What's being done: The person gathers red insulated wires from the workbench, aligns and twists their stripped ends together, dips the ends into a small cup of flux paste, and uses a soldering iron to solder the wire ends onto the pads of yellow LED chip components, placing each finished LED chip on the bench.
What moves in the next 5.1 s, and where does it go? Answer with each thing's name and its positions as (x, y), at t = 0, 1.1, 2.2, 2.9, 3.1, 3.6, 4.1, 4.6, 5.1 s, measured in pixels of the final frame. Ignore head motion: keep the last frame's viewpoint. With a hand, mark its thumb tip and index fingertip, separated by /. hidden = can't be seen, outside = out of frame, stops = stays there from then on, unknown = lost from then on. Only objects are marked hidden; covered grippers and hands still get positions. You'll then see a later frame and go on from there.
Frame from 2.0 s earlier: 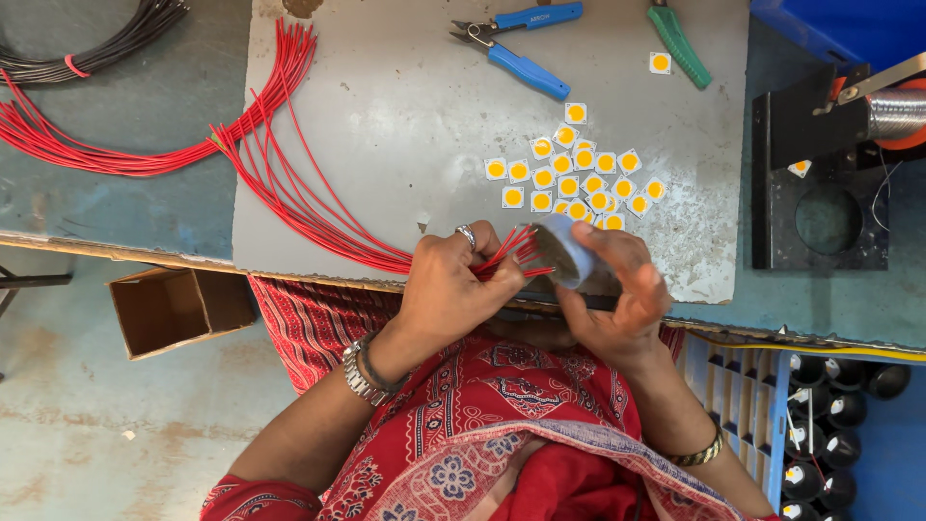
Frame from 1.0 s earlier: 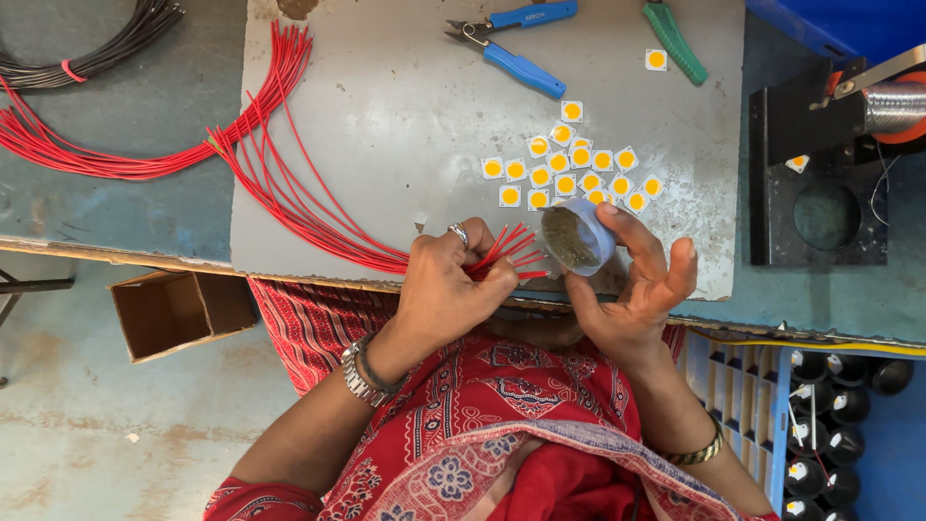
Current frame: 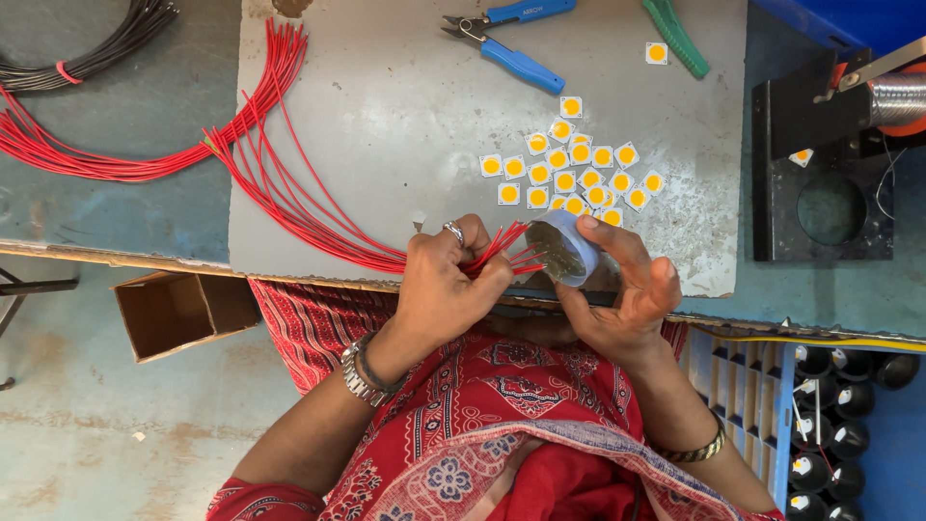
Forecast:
small blue flux cup: (561, 249) (561, 246) (586, 230) (578, 232) (576, 233) (565, 241) (575, 232) (591, 225) (585, 226)
left hand: (502, 255)/(476, 268) (504, 253)/(479, 264) (514, 243)/(482, 263) (504, 248)/(493, 240) (503, 250)/(490, 247) (506, 242)/(477, 257) (502, 244)/(472, 259) (509, 235)/(481, 251) (500, 240)/(496, 236)
right hand: (556, 272)/(660, 265) (555, 273)/(661, 251) (575, 261)/(697, 229) (570, 265)/(688, 235) (568, 267)/(687, 236) (559, 271)/(662, 251) (567, 263)/(683, 231) (577, 260)/(713, 219) (575, 259)/(703, 223)

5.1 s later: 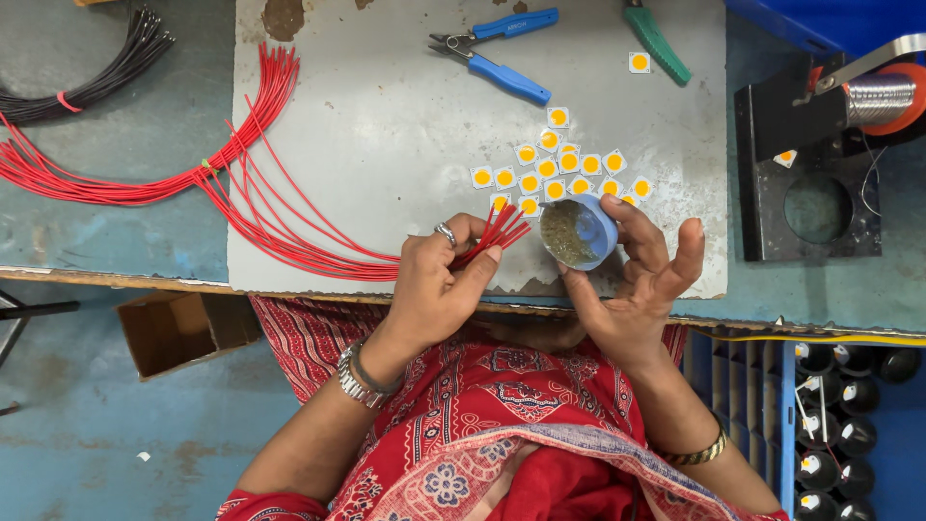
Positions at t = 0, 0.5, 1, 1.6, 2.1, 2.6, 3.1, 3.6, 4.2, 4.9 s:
small blue flux cup: (577, 232) (576, 229) (570, 238) (560, 244) (563, 244) (558, 249) (553, 252) (565, 240) (552, 254) (559, 234)
left hand: (495, 248)/(490, 245) (496, 247)/(481, 253) (489, 256)/(449, 270) (485, 255)/(449, 270) (491, 259)/(462, 272) (491, 261)/(461, 272) (488, 258)/(457, 270) (488, 261)/(460, 273) (484, 264)/(461, 277) (486, 262)/(448, 271)
right hand: (569, 264)/(690, 224) (569, 261)/(691, 222) (564, 269)/(683, 231) (555, 275)/(663, 244) (556, 274)/(666, 244) (554, 277)/(656, 256) (553, 274)/(641, 269) (560, 271)/(664, 246) (551, 279)/(648, 268) (556, 270)/(657, 238)

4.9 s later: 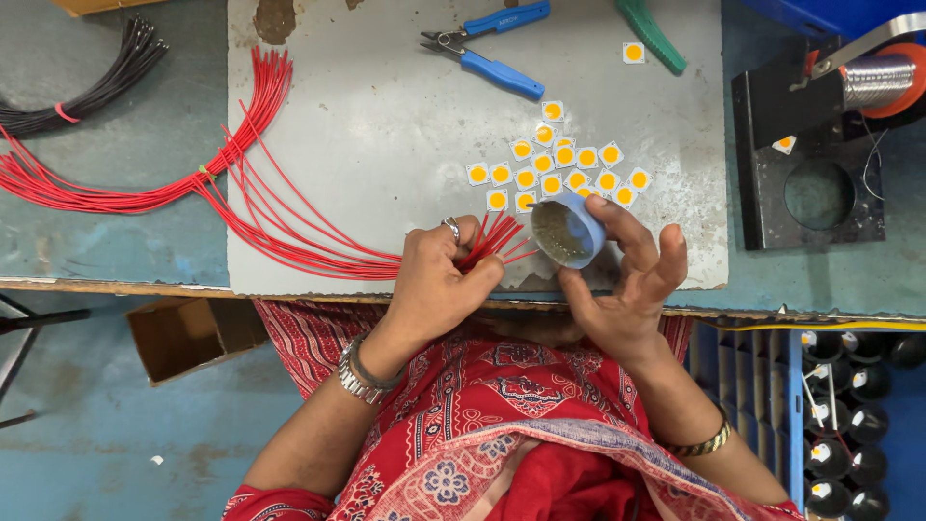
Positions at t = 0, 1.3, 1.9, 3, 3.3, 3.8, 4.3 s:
bunch of loose red wires: (346, 265) (345, 267) (345, 263) (286, 244) (278, 239) (273, 229) (281, 214)
small blue flux cup: (567, 230) (569, 228) (556, 237) (657, 130) (652, 118) stops
left hand: (493, 258)/(455, 268) (494, 250)/(456, 268) (493, 246)/(454, 260) (428, 201)/(406, 212) (414, 194)/(392, 210) (422, 203)/(400, 212) (429, 222)/(399, 229)
right hand: (562, 267)/(666, 233) (565, 261)/(681, 221) (556, 269)/(661, 235) (637, 169)/(745, 75) (654, 119)/(666, 40) (542, 166)/(506, 124) (521, 239)/(502, 215)

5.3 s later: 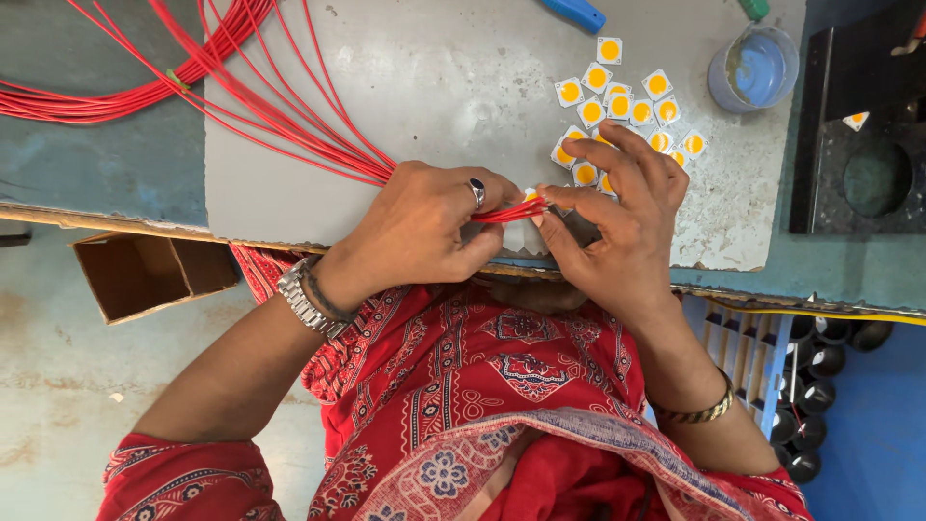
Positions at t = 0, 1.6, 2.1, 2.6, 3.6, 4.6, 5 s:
bunch of loose red wires: (336, 153) (341, 143) (336, 143) (339, 138) (343, 137) (311, 126) (323, 134)
left hand: (491, 226)/(506, 202) (499, 219)/(528, 189) (497, 222)/(518, 194) (493, 220)/(514, 191) (503, 211)/(520, 182) (484, 209)/(500, 184) (488, 218)/(508, 192)

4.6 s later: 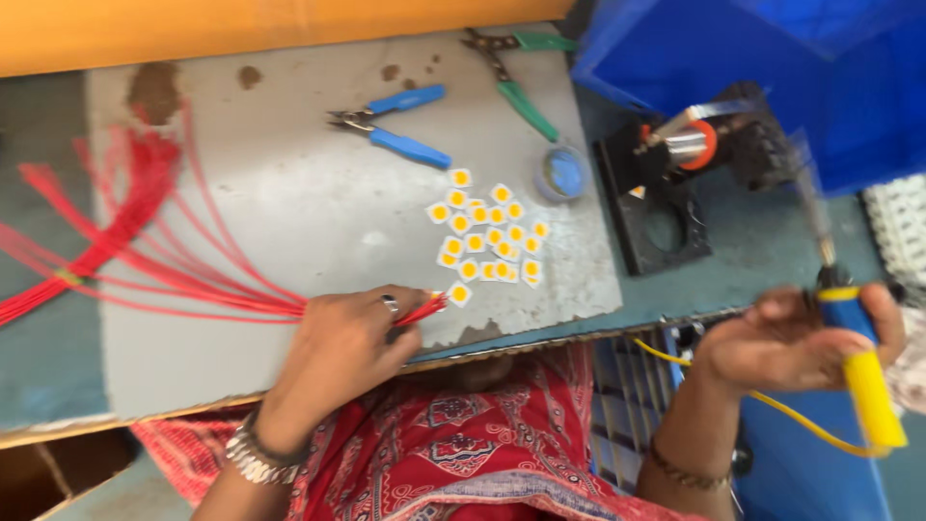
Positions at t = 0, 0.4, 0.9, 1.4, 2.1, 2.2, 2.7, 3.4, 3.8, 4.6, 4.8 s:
bunch of loose red wires: (239, 297) (252, 301) (255, 306) (249, 298) (265, 290) (262, 288) (257, 294) (258, 298) (259, 303) (266, 303) (270, 299)
yellow and blue soldering iron: (839, 294) (842, 281) (830, 255) (774, 222) (774, 222) (774, 222) (774, 222) (774, 222) (774, 222) (825, 275) (835, 322)
right hand: (857, 340)/(866, 294) (887, 303)/(862, 272) (866, 271)/(845, 237) (781, 241)/(739, 221) (387, 64)/(367, 56) (392, 51)/(373, 44) (631, 235)/(647, 238) (592, 256)/(604, 259) (706, 255)/(717, 248) (847, 282)/(836, 254) (870, 339)/(843, 331)

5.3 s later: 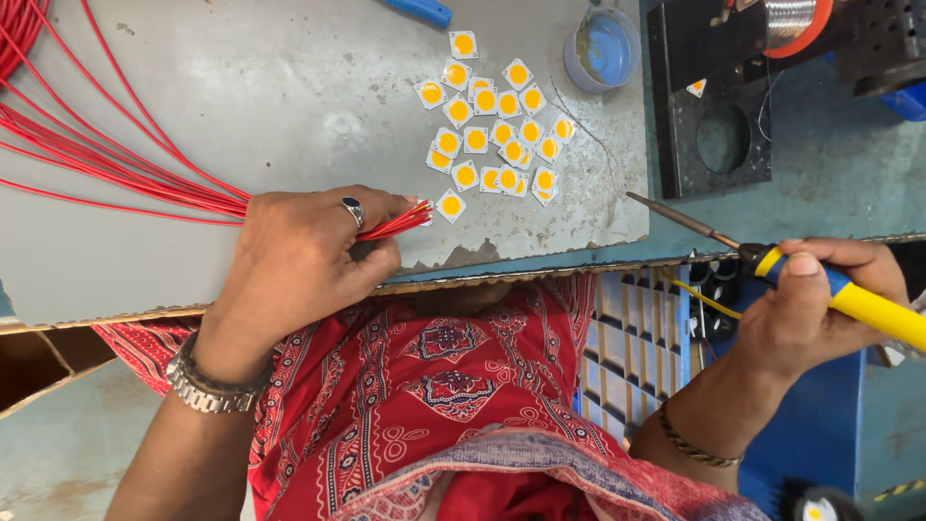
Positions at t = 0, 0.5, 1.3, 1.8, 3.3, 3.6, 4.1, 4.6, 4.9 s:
bunch of loose red wires: (181, 190) (183, 187) (187, 184) (195, 182) (199, 179) (198, 178) (195, 186) (195, 204) (187, 205)
yellow and blue soldering iron: (774, 265) (768, 259) (706, 241) (588, 252) (540, 245) (535, 247) (601, 252) (684, 279) (624, 323)
left hand: (388, 239)/(396, 211) (389, 240)/(397, 214) (396, 233)/(411, 202) (399, 231)/(418, 203) (398, 229)/(404, 203) (396, 228)/(403, 204) (393, 234)/(401, 210) (389, 243)/(401, 215) (391, 247)/(400, 221)
right hand: (808, 256)/(814, 256) (798, 255)/(800, 251) (753, 253)/(736, 231) (600, 235)/(608, 232) (551, 226)/(566, 220) (548, 225)/(564, 218) (622, 227)/(630, 228) (706, 290)/(716, 256) (595, 335)/(627, 316)

